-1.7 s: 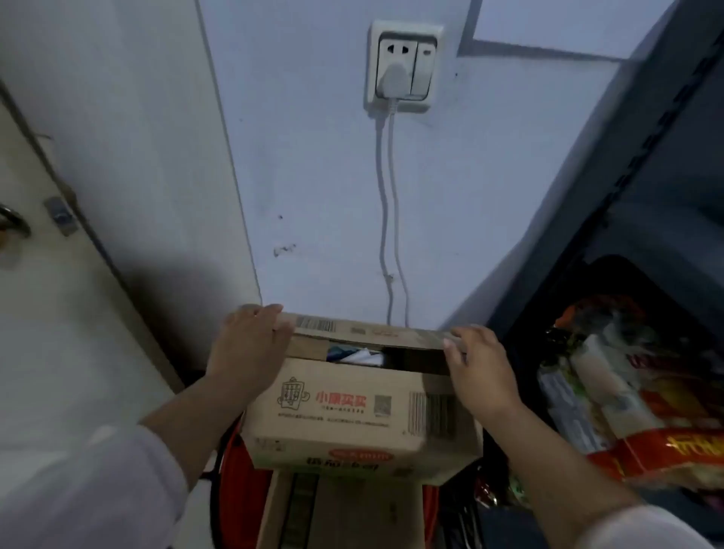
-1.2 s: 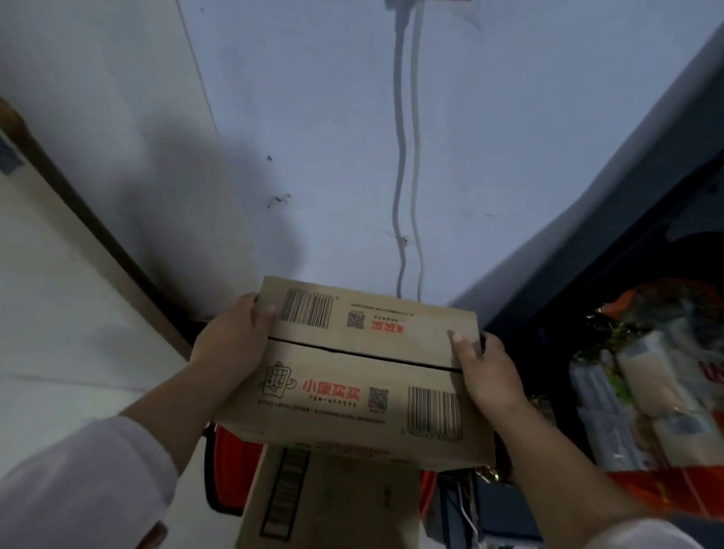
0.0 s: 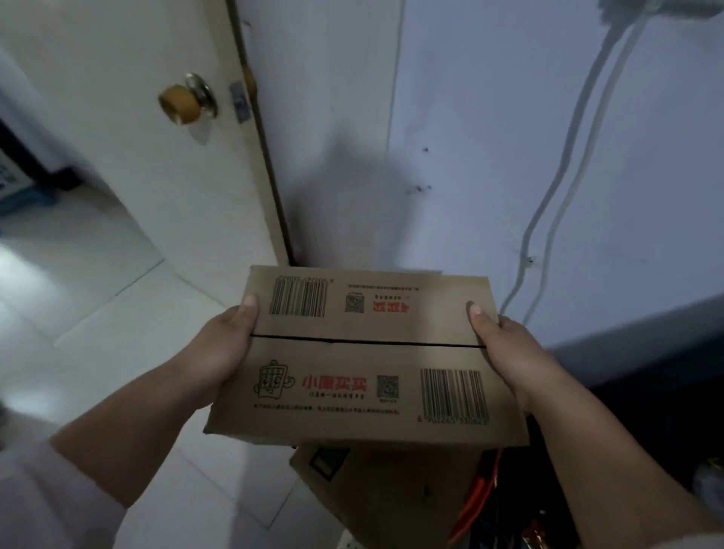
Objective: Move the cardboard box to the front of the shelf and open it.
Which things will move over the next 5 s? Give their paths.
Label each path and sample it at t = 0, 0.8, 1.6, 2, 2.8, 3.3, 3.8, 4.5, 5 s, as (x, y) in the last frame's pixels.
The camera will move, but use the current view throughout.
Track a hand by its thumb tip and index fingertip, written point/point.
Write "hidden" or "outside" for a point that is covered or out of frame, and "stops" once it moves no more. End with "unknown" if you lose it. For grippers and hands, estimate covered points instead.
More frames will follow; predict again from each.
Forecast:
cardboard box with red print: (368, 353) outside hidden hidden hidden hidden hidden hidden hidden
right hand: (468, 293)/(462, 323) outside unknown

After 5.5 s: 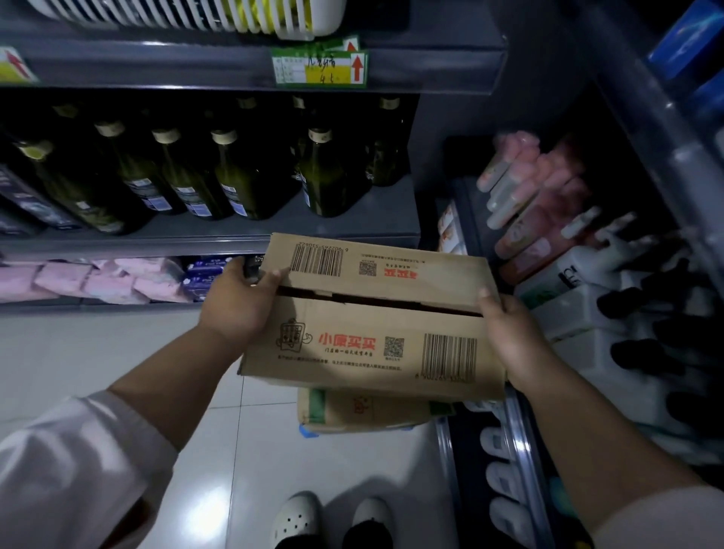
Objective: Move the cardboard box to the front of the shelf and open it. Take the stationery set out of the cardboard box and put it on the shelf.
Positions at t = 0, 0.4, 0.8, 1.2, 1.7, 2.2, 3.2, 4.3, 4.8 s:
cardboard box with red print: (376, 317) (378, 316) (374, 343) (372, 343) (375, 346) (375, 334) (378, 329) (383, 327) (361, 328)
left hand: (275, 265)/(249, 259) (255, 304)/(256, 304) (287, 397)/(293, 364) (300, 387)/(299, 368) (308, 358)/(301, 343) (321, 279)/(318, 221) (357, 308)/(348, 239) (345, 343)/(362, 300) (261, 326)/(245, 269)
right hand: (481, 285)/(474, 300) (502, 316)/(497, 350) (459, 421)/(451, 382) (431, 416)/(432, 395) (435, 360)/(438, 364) (439, 289)/(461, 239) (422, 313)/(457, 251) (455, 348)/(477, 292) (371, 328)/(394, 275)

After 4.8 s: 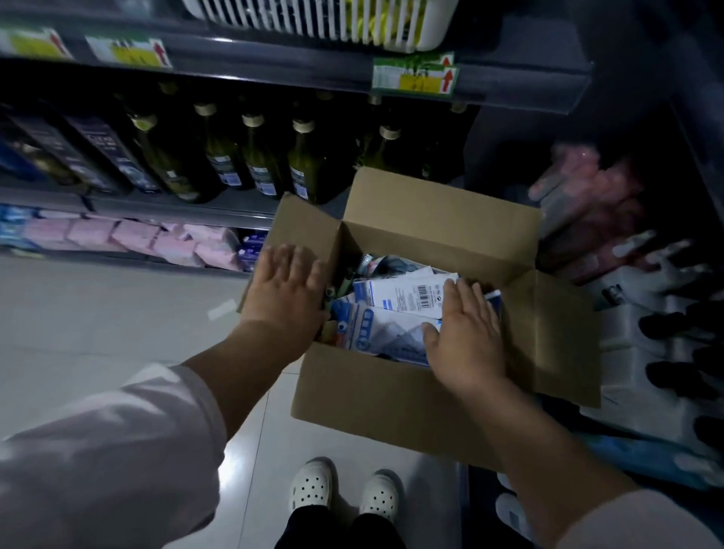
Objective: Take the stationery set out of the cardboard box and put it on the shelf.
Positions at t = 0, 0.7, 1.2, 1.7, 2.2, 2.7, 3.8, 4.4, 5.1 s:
cardboard box with red print: (416, 315) (412, 305) outside stops
single blue set-square packet: (387, 335) (387, 335) (387, 335) (407, 337) (433, 293) (640, 102) hidden hidden hidden
bunch of blue set-square packets: (405, 293) (405, 293) (415, 299) (421, 307) (448, 243) (605, 22) hidden outside outside
left hand: (331, 300)/(321, 248) (328, 310)/(319, 254) (395, 327)/(392, 265) (394, 329)/(389, 308) (421, 294)/(429, 284) outside/(685, 44) unknown
right hand: (426, 316)/(453, 271) (412, 314)/(434, 278) (428, 345)/(448, 301) (437, 336)/(445, 329) (462, 290)/(509, 251) outside unknown

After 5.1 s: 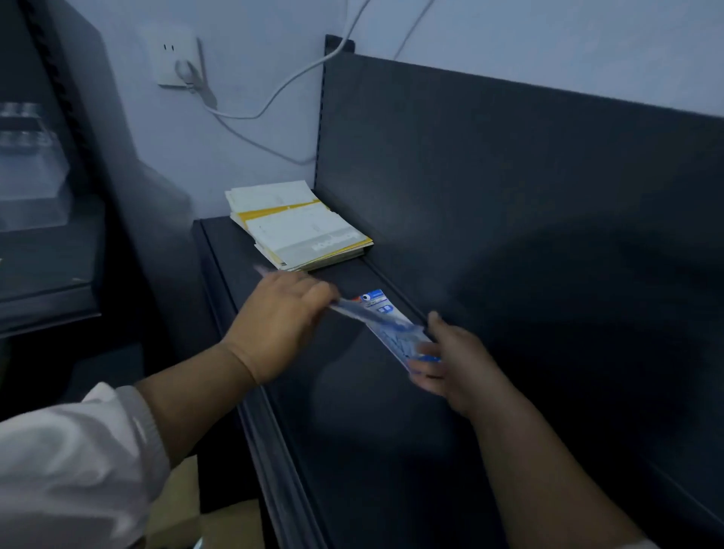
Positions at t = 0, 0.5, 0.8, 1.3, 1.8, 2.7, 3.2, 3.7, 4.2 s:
bunch of blue set-square packets: (356, 311) (377, 330) (369, 349) (375, 366) (389, 386) (379, 356) (387, 341) (378, 339) (375, 342)
left hand: (324, 305)/(333, 298) (327, 330)/(326, 306) (343, 372)/(349, 372) (340, 368)/(282, 314) (339, 379)/(342, 367) (332, 345)/(334, 326) (383, 373)/(385, 334) (389, 384)/(386, 340) (286, 397)/(281, 341)
right hand: (425, 316)/(414, 335) (395, 356)/(396, 331) (398, 383)/(398, 360) (405, 392)/(401, 373) (426, 410)/(442, 356) (420, 391)/(415, 374) (433, 358)/(438, 346) (417, 368)/(413, 347) (318, 384)/(320, 354)

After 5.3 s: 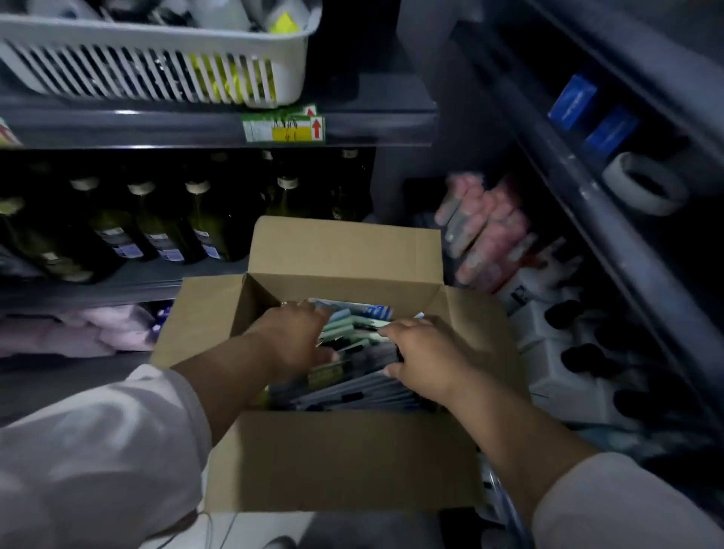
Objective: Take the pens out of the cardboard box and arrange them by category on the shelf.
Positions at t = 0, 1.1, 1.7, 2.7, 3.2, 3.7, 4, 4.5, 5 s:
clear pen packs with yellow tops: (334, 371) (323, 374) (349, 344) outside hidden outside outside stops
pastel blue and green pens: (339, 324) (331, 326) (288, 225) outside hidden hidden hidden hidden hidden
black pen: hidden (334, 343) (303, 280) outside hidden hidden hidden hidden hidden
left hand: (340, 350)/(334, 301) (323, 333)/(316, 326) (302, 232)/(299, 233) outside unknown
right hand: (381, 366)/(379, 324) (366, 370)/(354, 344) (409, 344)/(408, 339) outside unknown

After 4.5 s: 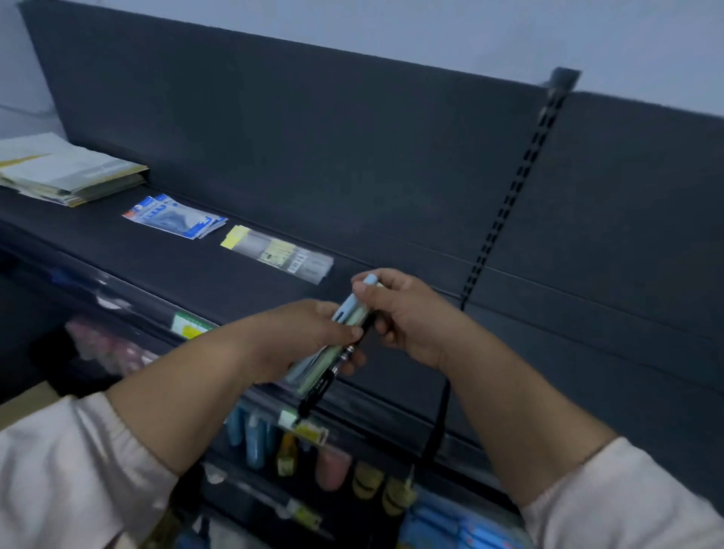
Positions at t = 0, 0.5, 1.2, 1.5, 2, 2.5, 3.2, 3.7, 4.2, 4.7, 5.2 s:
pastel blue and green pens: (337, 329) (604, 444) outside outside outside outside outside outside hidden hidden hidden
black pen: (333, 371) (634, 528) outside outside outside outside outside outside hidden hidden hidden
left hand: (363, 331)/(371, 336) (686, 517)/(685, 502) outside outside outside outside outside outside/(712, 412) outside/(466, 508) outside outside
right hand: (349, 289)/(350, 289) outside outside outside outside outside outside outside (519, 466)/(487, 423) (146, 542)/(125, 493) outside

